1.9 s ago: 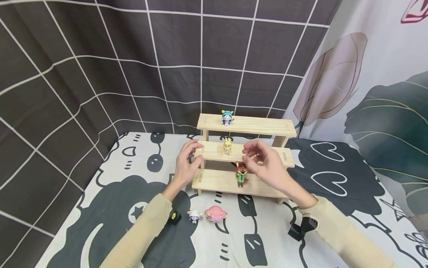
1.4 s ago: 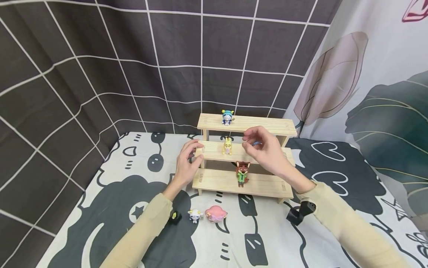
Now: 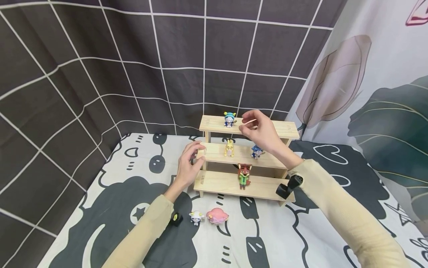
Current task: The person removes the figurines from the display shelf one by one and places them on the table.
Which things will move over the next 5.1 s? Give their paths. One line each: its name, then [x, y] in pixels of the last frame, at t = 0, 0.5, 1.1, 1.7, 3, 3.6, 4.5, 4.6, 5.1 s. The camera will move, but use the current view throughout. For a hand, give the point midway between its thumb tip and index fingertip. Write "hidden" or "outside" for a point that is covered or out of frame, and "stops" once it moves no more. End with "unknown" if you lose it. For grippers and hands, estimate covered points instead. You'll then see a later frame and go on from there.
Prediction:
figurine with teal hat and yellow horns: [229, 120] [229, 120] [229, 120] [230, 120] [230, 120] [231, 122] [233, 127] [234, 128] [237, 131]
right hand: [245, 123] [242, 120] [238, 118] [234, 117] [232, 118] [234, 121] [236, 126] [236, 127] [239, 130]

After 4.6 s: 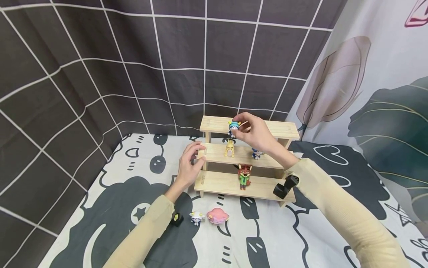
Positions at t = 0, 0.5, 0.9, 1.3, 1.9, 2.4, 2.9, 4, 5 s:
figurine with teal hat and yellow horns: [234, 128] [237, 131] [240, 135] [243, 138] [244, 146] [244, 153] [245, 159] [244, 175] [243, 191]
right hand: [236, 127] [240, 131] [242, 134] [246, 137] [247, 145] [247, 152] [248, 158] [246, 176] [245, 192]

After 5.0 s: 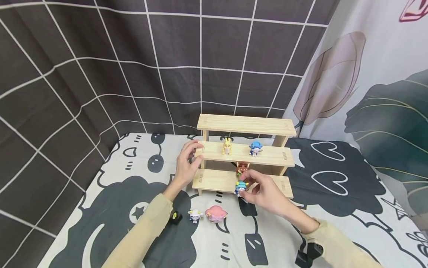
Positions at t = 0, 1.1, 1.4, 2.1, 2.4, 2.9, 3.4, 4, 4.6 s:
figurine with teal hat and yellow horns: [241, 188] [239, 205] [239, 209] [238, 213] stops
right hand: [243, 189] [241, 206] [240, 210] [240, 215] [239, 216] [238, 217] [238, 217] [241, 216] [253, 212]

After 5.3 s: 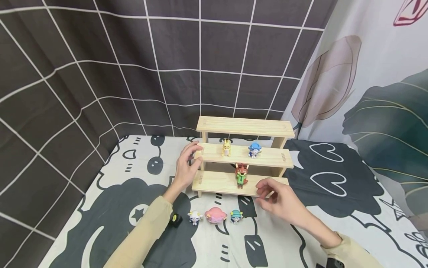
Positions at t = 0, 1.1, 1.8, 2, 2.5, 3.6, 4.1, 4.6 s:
right hand: [261, 196] [268, 156] [264, 151] [262, 151] [260, 150] [260, 150] [261, 153] [262, 156]

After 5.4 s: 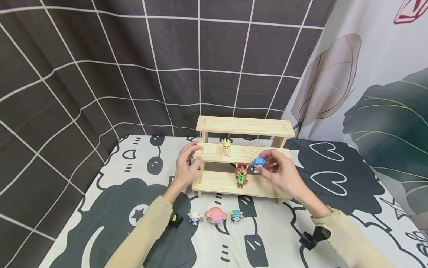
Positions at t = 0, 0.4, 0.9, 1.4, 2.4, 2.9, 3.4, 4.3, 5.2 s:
figurine with blue hat: [258, 164] [257, 169] [257, 182] [256, 190] [256, 201] [255, 206] [254, 209] [252, 214] [253, 215]
right hand: [262, 165] [261, 170] [261, 184] [260, 192] [259, 204] [259, 208] [257, 212] [256, 217] [256, 218]

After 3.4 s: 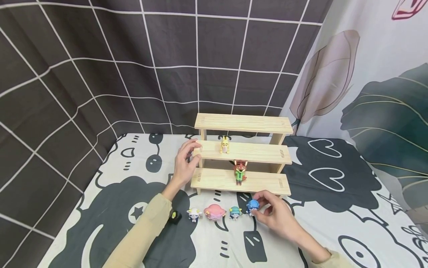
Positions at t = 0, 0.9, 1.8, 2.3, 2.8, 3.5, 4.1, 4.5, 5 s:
right hand: [256, 208] [255, 213] [255, 215] [258, 210] [259, 203] [258, 179] [251, 161] [248, 154] [241, 148]

